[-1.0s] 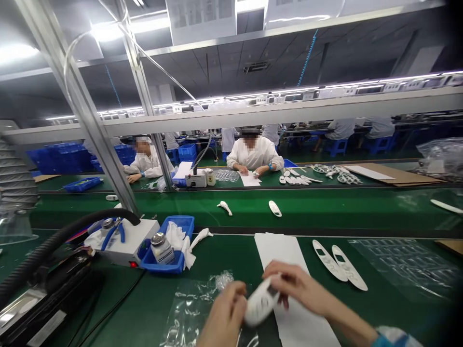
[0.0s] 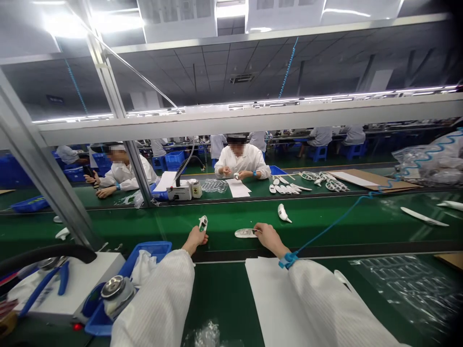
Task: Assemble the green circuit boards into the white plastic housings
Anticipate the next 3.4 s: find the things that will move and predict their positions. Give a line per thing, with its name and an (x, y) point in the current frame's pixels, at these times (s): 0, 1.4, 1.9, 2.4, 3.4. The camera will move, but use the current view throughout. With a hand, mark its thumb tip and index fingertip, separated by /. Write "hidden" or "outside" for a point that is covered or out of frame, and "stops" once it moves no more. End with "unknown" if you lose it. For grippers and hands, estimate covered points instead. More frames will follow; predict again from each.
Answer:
right hand: (252, 231)/(253, 230) (207, 326)/(217, 332) outside outside outside

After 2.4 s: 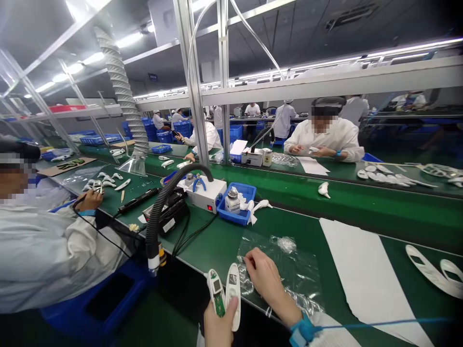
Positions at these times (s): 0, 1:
white housing with green circuit board: (216, 293) (229, 295)
white front cover with buttons: (233, 295) (249, 297)
left hand: (238, 293)/(231, 297) (249, 297)/(242, 298)
right hand: (247, 257)/(247, 265) (250, 273)/(258, 285)

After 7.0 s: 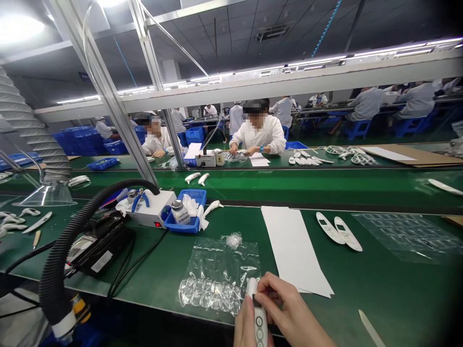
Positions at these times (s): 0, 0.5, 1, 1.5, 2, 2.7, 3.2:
white housing with green circuit board: (255, 310) (256, 279) (293, 181) (286, 181) stops
white front cover with buttons: (260, 319) (261, 287) hidden hidden hidden hidden hidden
white housing with green circuit board: (213, 206) (213, 206) (220, 205) (230, 216) (231, 236) (212, 259) (210, 267)
right hand: (255, 289)/(261, 299) (263, 262)/(256, 264) (282, 189)/(282, 189) (234, 208)/(233, 212) (233, 223)/(232, 224) (226, 245)/(227, 251) (221, 261)/(227, 275)

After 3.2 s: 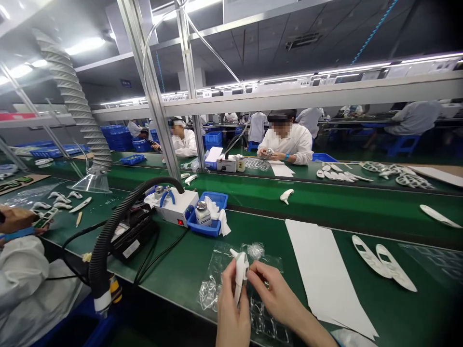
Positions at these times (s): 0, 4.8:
white front cover with buttons: (438, 215) (259, 333)
right hand: (248, 270)/(254, 286) (267, 307)/(269, 321)

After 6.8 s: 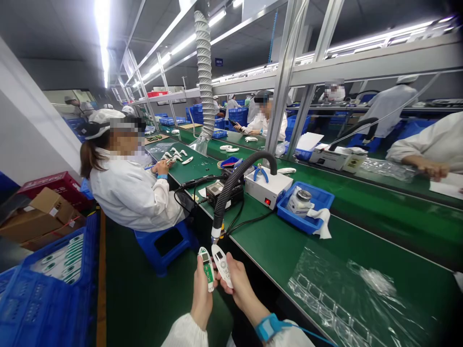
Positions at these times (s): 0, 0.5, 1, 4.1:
white housing with green circuit board: (206, 269) (239, 303) hidden outside
white front cover with buttons: (222, 266) (277, 312) (288, 328) outside
left hand: (202, 255)/(214, 266) (232, 281)/(244, 287) unknown
right hand: (226, 249)/(219, 268) (287, 296)/(262, 309) (301, 314)/(271, 328) outside/(394, 333)

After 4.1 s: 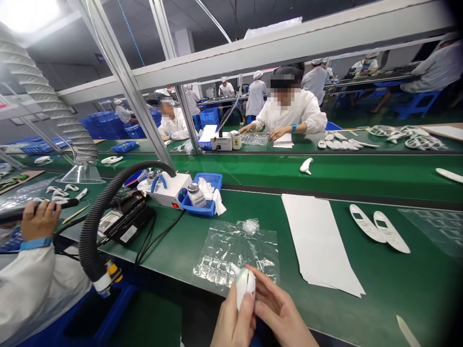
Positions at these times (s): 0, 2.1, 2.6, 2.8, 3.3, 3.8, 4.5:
white housing with green circuit board: (242, 288) (214, 267) (180, 293) (158, 305) (152, 309) (105, 336) outside
white front cover with buttons: (251, 289) (233, 291) (200, 307) (181, 317) (172, 316) (118, 314) (138, 327)
left hand: (245, 295)/(235, 279) (234, 273)/(225, 268) (197, 291)/(193, 285) (172, 297)/(175, 299) (166, 303)/(165, 304) (93, 320)/(120, 319) (99, 337)/(128, 332)

